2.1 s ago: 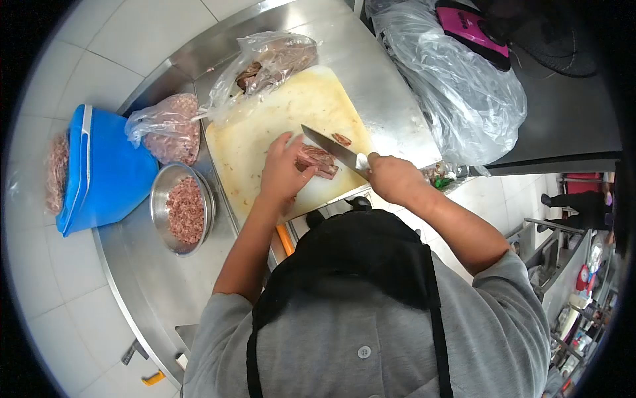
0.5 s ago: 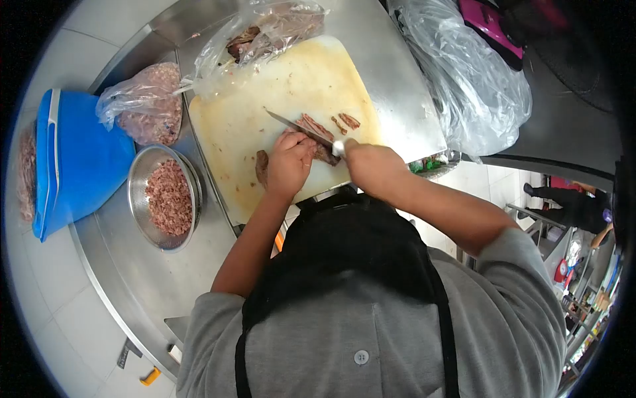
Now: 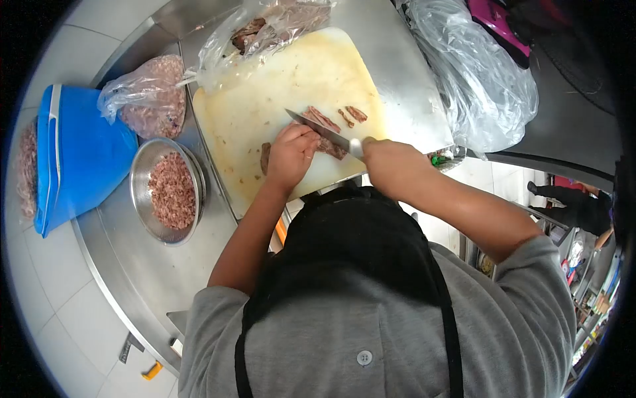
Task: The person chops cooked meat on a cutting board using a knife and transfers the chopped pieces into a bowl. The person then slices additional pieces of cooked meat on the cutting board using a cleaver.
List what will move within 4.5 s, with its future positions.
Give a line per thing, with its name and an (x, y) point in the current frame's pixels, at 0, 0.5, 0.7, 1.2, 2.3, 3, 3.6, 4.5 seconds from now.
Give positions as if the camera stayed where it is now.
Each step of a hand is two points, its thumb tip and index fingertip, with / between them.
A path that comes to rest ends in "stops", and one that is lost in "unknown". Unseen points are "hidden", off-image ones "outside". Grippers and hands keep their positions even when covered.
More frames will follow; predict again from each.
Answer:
large kitchen knife: (334, 137) (342, 144) (338, 142) (336, 145) (325, 141) (323, 141) (312, 136) (314, 157)
pink cooked meat: (326, 145) (325, 147) (321, 145) (321, 146) (311, 144) (309, 145) (304, 146) (319, 127)
brown cooked meat chunk: (267, 160) (267, 160) (267, 160) (267, 160) (267, 160) (267, 160) (267, 160) (278, 169)
left hand: (317, 142)/(317, 137) (317, 148)/(316, 140) (317, 146)/(318, 139) (310, 146)/(311, 140) (303, 144)/(303, 138) (296, 144)/(294, 138) (295, 143)/(295, 138) (273, 182)/(264, 150)
right hand: (364, 160)/(374, 156) (378, 169)/(388, 166) (367, 164)/(377, 161) (369, 166)/(378, 162) (360, 159)/(367, 153) (353, 163)/(364, 156) (344, 157)/(352, 149) (344, 178)/(354, 172)

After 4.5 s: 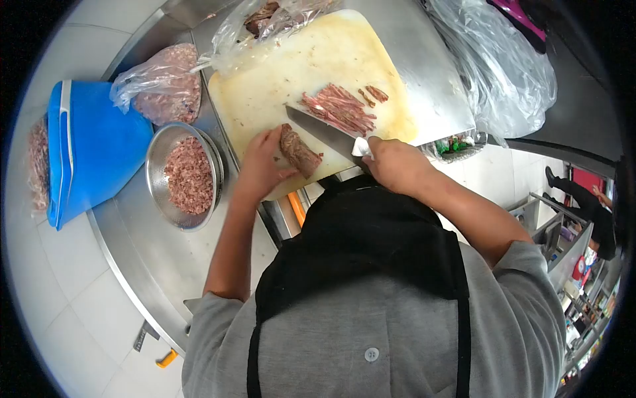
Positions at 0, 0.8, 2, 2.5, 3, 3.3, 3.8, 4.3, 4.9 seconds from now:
large kitchen knife: (336, 137) (361, 124) (347, 124) (361, 139) (357, 144) (350, 136) (356, 142) (345, 135) (429, 105)
pink cooked meat: (338, 109) (338, 109) (338, 109) (338, 109) (338, 109) (338, 109) (338, 109) (338, 109) (361, 115)
brown cooked meat chunk: (299, 151) (345, 133) (343, 135) (343, 137) (342, 138) (341, 138) (340, 139) (338, 136) hidden
left hand: (294, 164)/(285, 131) (342, 136)/(338, 124) (338, 140)/(334, 133) (337, 142)/(336, 138) (340, 147)/(340, 142) (340, 145)/(339, 141) (339, 147)/(338, 144) (341, 143)/(339, 140) (381, 138)/(394, 96)
right hand: (368, 158)/(377, 153) (396, 144)/(396, 139) (389, 144)/(391, 137) (405, 159)/(404, 154) (399, 167)/(398, 163) (395, 158)/(393, 152) (393, 165)/(402, 159) (373, 161)/(383, 157) (446, 138)/(456, 143)

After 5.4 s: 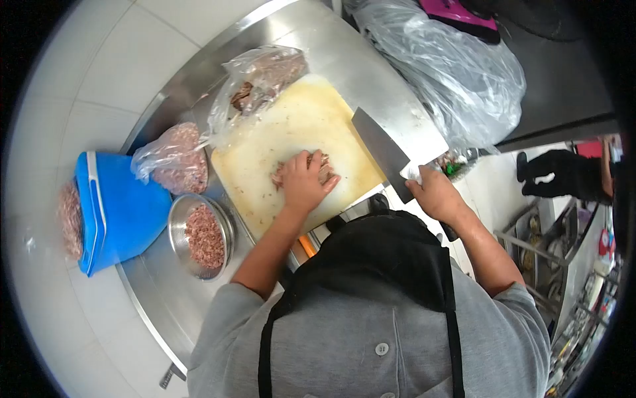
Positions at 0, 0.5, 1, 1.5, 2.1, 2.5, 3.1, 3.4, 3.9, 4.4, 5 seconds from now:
large kitchen knife: (388, 157) (359, 152) (330, 150) (348, 144) (350, 144) (351, 142) (333, 146) (333, 150) (346, 152) (337, 146) (345, 148)
left hand: (338, 181)/(324, 154) (312, 181)/(274, 177) (327, 180)/(294, 159) (316, 152)/(309, 153) (313, 157)/(309, 155) (319, 172)/(295, 156) (317, 170)/(291, 157) (298, 159)/(292, 152) (306, 168)/(296, 165) (304, 167)/(291, 161) (300, 169)/(294, 173)
right hand: (410, 181)/(421, 181) (383, 169)/(396, 165) (362, 167)/(367, 160) (372, 162)/(383, 158) (374, 162)/(386, 159) (377, 160)/(385, 157) (367, 165)/(371, 161) (367, 170)/(373, 166) (368, 172)/(380, 169) (366, 169)/(374, 164) (367, 165)/(383, 160)

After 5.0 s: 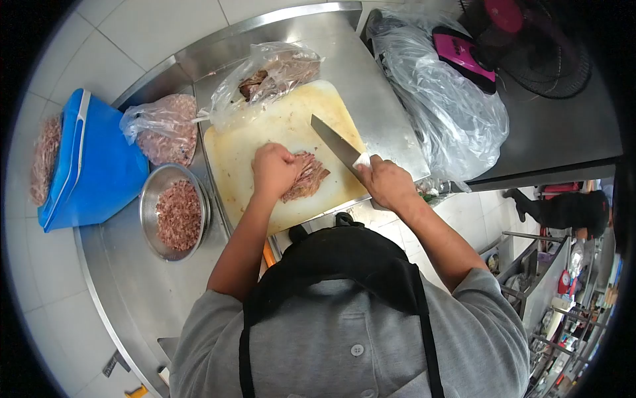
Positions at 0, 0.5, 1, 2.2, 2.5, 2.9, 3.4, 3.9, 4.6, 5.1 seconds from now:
large kitchen knife: (346, 151) (342, 154) (328, 165) (315, 160) (310, 164) (310, 164) (310, 162) (312, 162) (316, 169) (305, 166)
left hand: (297, 163)/(290, 165) (306, 175)/(295, 159) (309, 169)/(304, 159) (305, 173)/(304, 167) (304, 173)/(302, 170) (302, 172)/(301, 169) (304, 178)/(284, 156) (310, 182)/(290, 159) (301, 176)/(299, 169) (299, 179)/(299, 170)
right hand: (364, 170)/(377, 169) (363, 176)/(372, 173) (358, 187)/(362, 182) (347, 176)/(352, 172) (344, 182)/(344, 178) (346, 187)/(347, 184) (339, 180)/(344, 176) (344, 179)/(344, 175) (346, 187)/(350, 183) (337, 186)/(337, 181)

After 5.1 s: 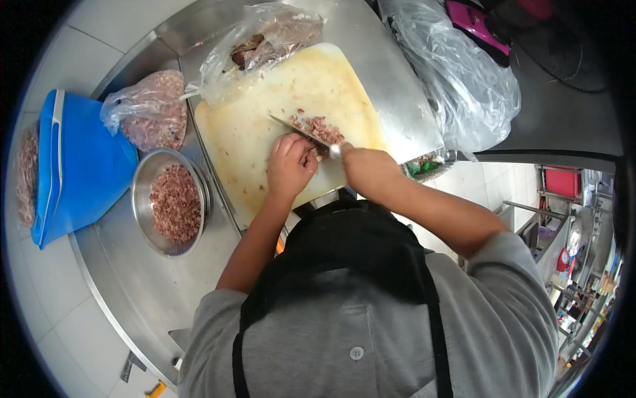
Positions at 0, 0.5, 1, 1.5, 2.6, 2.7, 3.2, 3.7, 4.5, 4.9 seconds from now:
large kitchen knife: (315, 139) (313, 143) (314, 141) (315, 140) (316, 139) (316, 139) (317, 139) (317, 148) (282, 158) (302, 162)
pink cooked meat: (309, 151) (309, 154) (305, 151) (305, 155) (305, 153) (305, 153) (308, 153) (305, 155) (276, 171) (286, 172)
left hand: (307, 153)/(308, 144) (308, 155)/(308, 145) (312, 161)/(290, 136) (309, 155)/(300, 145) (305, 159)/(296, 157) (306, 155)/(296, 153) (312, 161)/(304, 150) (306, 156)/(303, 151) (274, 170)/(269, 164) (279, 181)/(274, 172)

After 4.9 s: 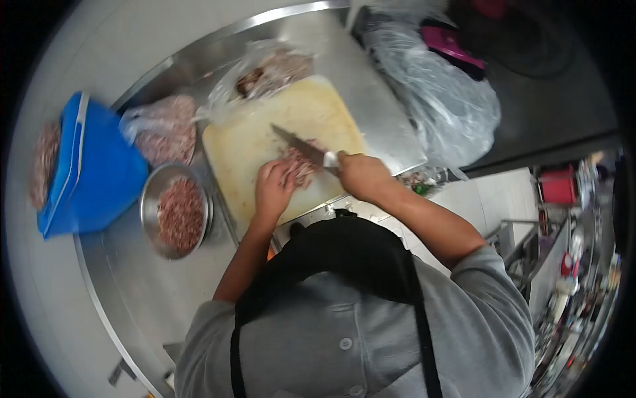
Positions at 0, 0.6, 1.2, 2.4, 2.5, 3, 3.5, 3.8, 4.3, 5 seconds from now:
large kitchen knife: (311, 151) (295, 160) (306, 160) (301, 166) (310, 174) (304, 177) (296, 174) (308, 183) (296, 178) (320, 167)
pink cooked meat: (297, 167) (299, 175) (298, 173) (293, 178) (294, 181) (294, 182) (293, 184) (291, 186) (290, 187) (287, 189)
left hand: (291, 175)/(287, 166) (296, 174)/(295, 168) (293, 175)/(290, 168) (291, 180)/(288, 175) (290, 180)/(286, 174) (296, 186)/(293, 182) (294, 187)/(293, 182) (291, 186)/(288, 182) (291, 190)/(288, 184) (270, 182)/(270, 179)
right hand: (343, 169)/(343, 163) (329, 171)/(330, 167) (346, 177)/(345, 171) (338, 178)/(337, 174) (346, 185)/(343, 181) (340, 193)/(337, 189) (330, 188)/(329, 185) (342, 200)/(342, 194) (327, 195)/(327, 189) (345, 185)/(352, 181)

